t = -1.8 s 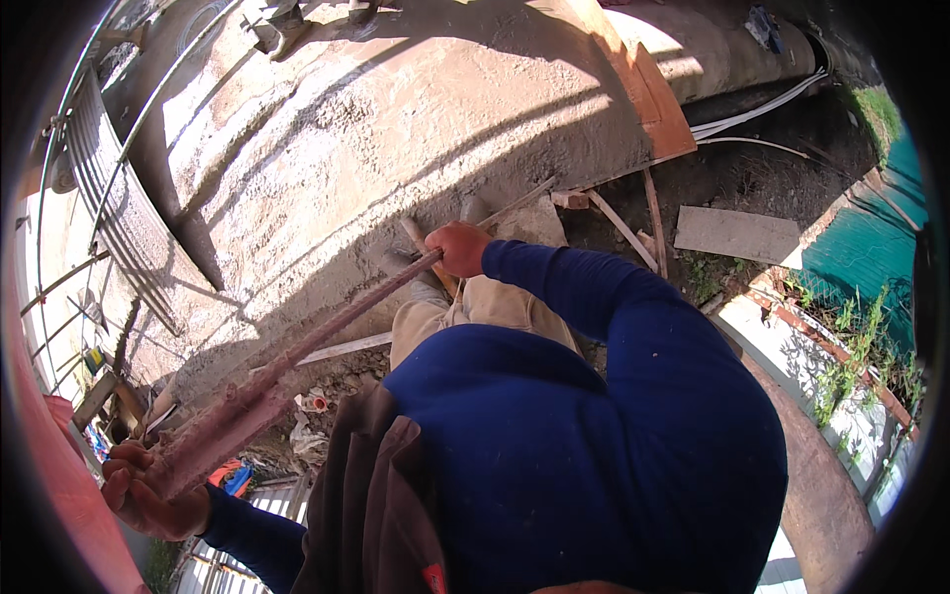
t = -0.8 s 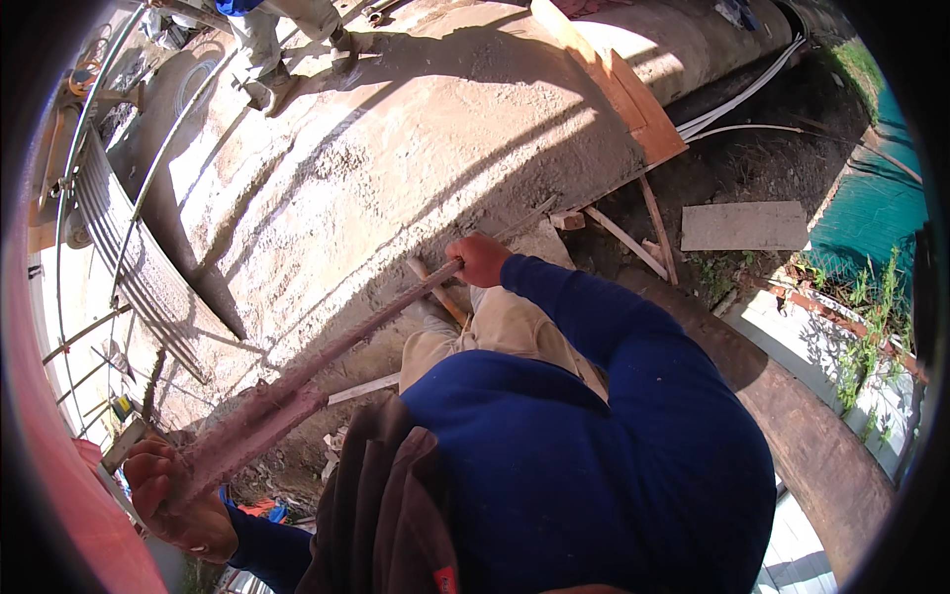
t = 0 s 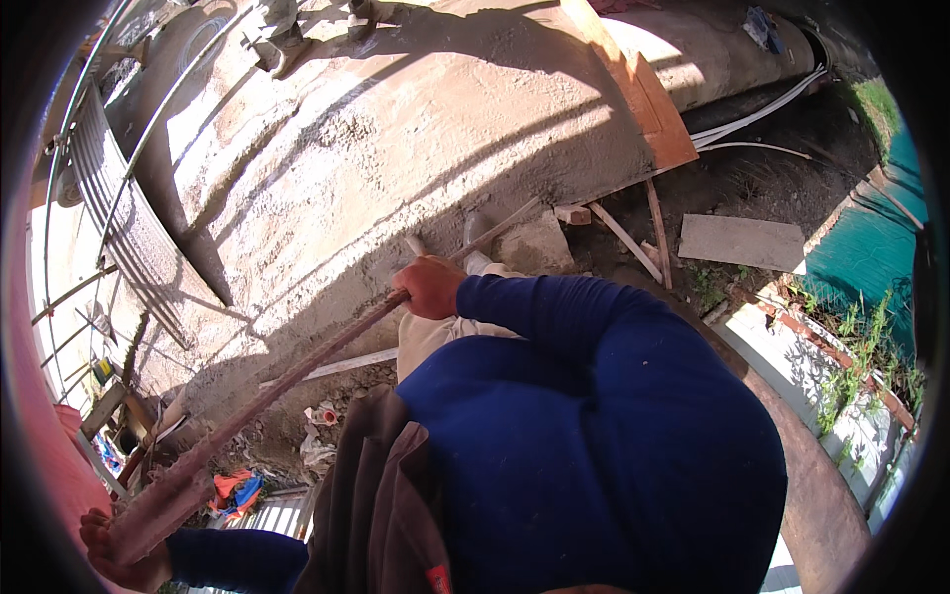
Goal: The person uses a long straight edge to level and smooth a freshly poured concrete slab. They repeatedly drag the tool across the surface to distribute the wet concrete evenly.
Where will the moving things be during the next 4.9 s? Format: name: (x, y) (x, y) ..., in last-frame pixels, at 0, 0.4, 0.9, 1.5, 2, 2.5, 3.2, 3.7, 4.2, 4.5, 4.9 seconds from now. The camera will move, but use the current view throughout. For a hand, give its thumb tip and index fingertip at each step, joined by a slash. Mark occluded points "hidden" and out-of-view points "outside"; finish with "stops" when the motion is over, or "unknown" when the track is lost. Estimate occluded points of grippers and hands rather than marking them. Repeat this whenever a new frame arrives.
long concrete-covered straight edge: (380, 312) (371, 324) (375, 321) (367, 338) (365, 217) (407, 265) (420, 161) (422, 226) (387, 179) (462, 171) (442, 212)
right hand: (409, 299)/(411, 294) (402, 310)/(409, 306) (417, 302)/(422, 297) (403, 321)/(409, 315) (408, 182)/(407, 181) (464, 232)/(476, 233) (446, 140)/(455, 139) (461, 207)/(477, 212) (408, 172)/(411, 169) (493, 164)/(493, 164) (459, 205)/(468, 207)

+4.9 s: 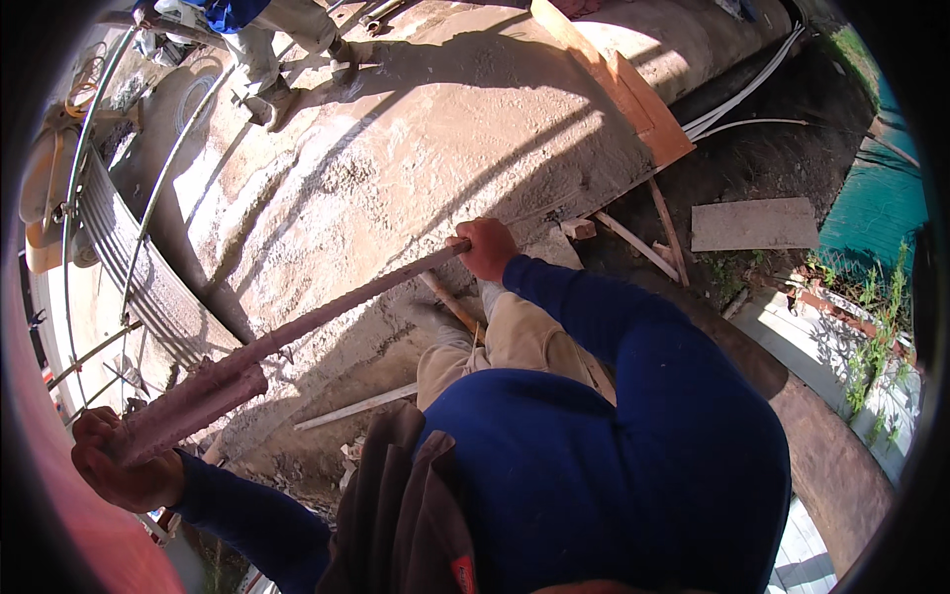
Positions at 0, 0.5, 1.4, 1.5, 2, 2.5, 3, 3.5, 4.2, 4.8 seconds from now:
long concrete-covered straight edge: (425, 264) (373, 242) (438, 257) (424, 259) (397, 218) (464, 257) (391, 223) (456, 262) (397, 225) (473, 255)
left hand: (89, 447)/(101, 438) (153, 551)/(156, 530) (173, 441)/(180, 433) (167, 475)/(175, 466) (216, 480)/(223, 467) (228, 419)/(236, 411) (197, 508)/(204, 495) (237, 408)/(246, 404) (213, 501)/(219, 486) (230, 424)/(241, 414)
right hand: (453, 246)/(462, 246) (397, 226)/(405, 221) (483, 236)/(483, 234) (458, 240)/(459, 239) (423, 196)/(422, 194) (510, 230)/(508, 227) (413, 203)/(411, 201) (506, 236)/(507, 232) (415, 206)/(416, 203) (508, 239)/(509, 235)

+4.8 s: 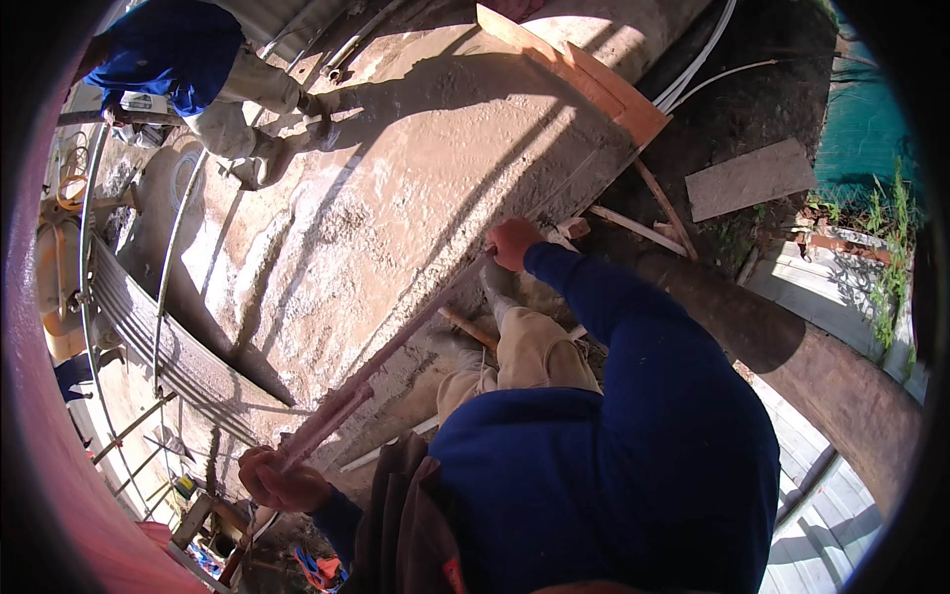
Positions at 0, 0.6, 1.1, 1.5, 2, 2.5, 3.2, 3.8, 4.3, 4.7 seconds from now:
long concrete-covered straight edge: (457, 282) (395, 257) (456, 287) (463, 292) (369, 393) (367, 416) (381, 394) (399, 383) (337, 363) (369, 286)
left hand: (259, 469)/(268, 460) (264, 522)/(268, 510) (271, 465)/(280, 452) (250, 452)/(252, 431) (172, 569)/(156, 545) (223, 560)/(212, 548) (211, 564)/(196, 549) (223, 567)/(213, 553) outside (241, 513)/(233, 501)
right hand: (498, 257)/(498, 252) (415, 233)/(414, 232) (502, 252)/(503, 246) (514, 242)/(519, 241) (405, 351)/(408, 346) (428, 355)/(427, 347) (426, 355)/(427, 352) (446, 344)/(449, 338) (364, 333)/(362, 331) (413, 246)/(415, 243)

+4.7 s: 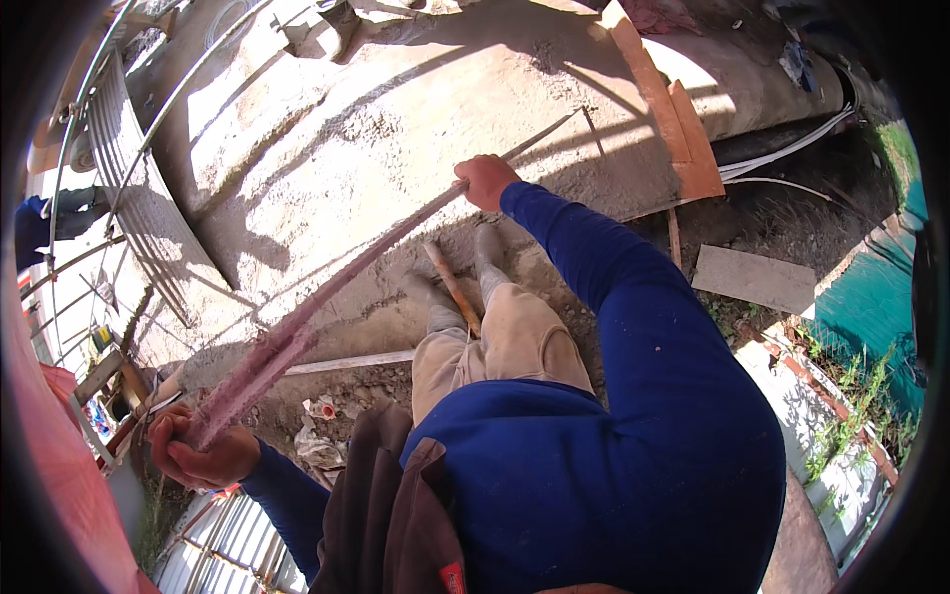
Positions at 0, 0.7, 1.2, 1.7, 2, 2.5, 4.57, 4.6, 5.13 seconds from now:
long concrete-covered straight edge: (427, 211) (398, 269) (454, 203) (434, 292) (389, 273) (471, 223) (399, 365) (400, 362) (355, 372)
left hand: (178, 442)/(169, 422) (140, 545)/(131, 521) (191, 421)/(188, 399) (132, 460)/(127, 439) (169, 523)/(168, 507) (238, 403)/(243, 380) (197, 486)/(192, 469) (212, 484)/(209, 468) (119, 519)/(103, 496)
right hand: (466, 186)/(468, 184) (423, 251)/(424, 246) (483, 179)/(487, 178) (463, 266)/(479, 267) (426, 244)/(426, 238) (520, 191)/(521, 189) (476, 291)/(479, 290) (478, 292)/(481, 292) (433, 302)/(438, 299)

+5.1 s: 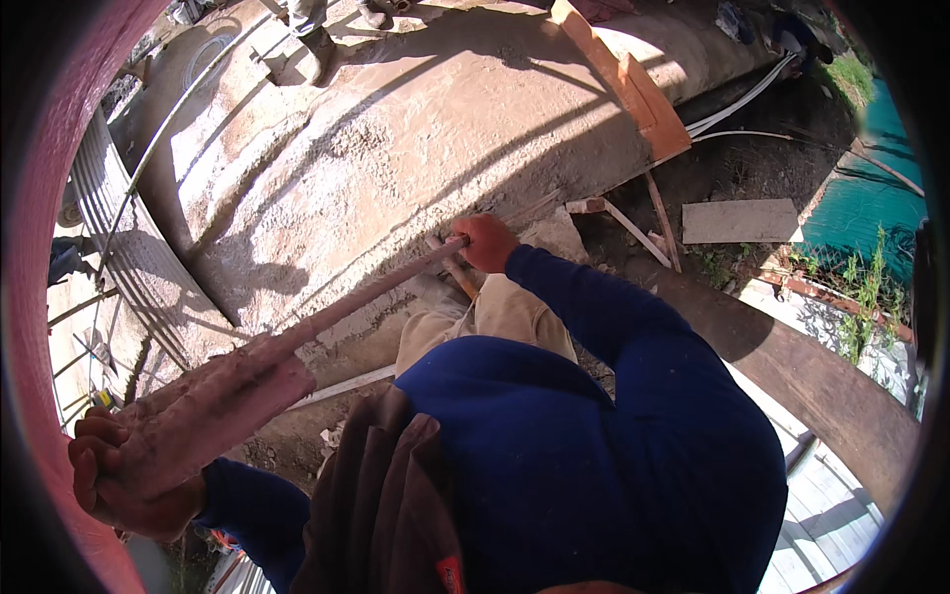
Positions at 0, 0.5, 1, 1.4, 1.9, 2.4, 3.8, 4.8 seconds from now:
long concrete-covered straight edge: (416, 267) (422, 263) (428, 280) (420, 268) (440, 134) (478, 188) (510, 189) (386, 322)
left hand: (97, 481)/(78, 439) (94, 500)/(72, 462) unknown
right hand: (463, 246)/(467, 243) (450, 271)/(454, 261) (459, 262)/(466, 256) (445, 266)/(445, 263) (455, 139)/(452, 139) (500, 207)/(506, 205) (475, 196)/(488, 201) (439, 276)/(438, 274)

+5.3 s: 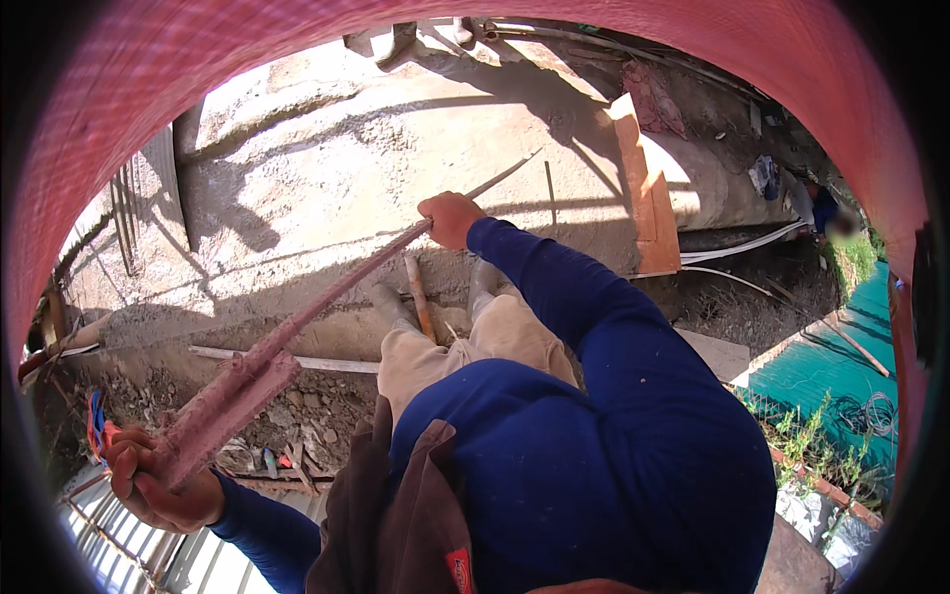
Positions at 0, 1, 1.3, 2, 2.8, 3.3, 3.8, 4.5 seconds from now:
long concrete-covered straight edge: (395, 247) (477, 254) (427, 258) (479, 227) (490, 252) (523, 269) (578, 263) (655, 281)
left hand: (137, 477)/(120, 446) (258, 266)/(265, 243) (137, 338)/(135, 316) (236, 307)/(239, 291) unknown
right hand: (433, 227)/(433, 223) (511, 260)/(510, 253) (459, 261)/(462, 258) (491, 229)/(485, 224) (471, 256)/(477, 256) (488, 265)/(491, 266) (530, 261)/(535, 262) (584, 272)/(584, 271)

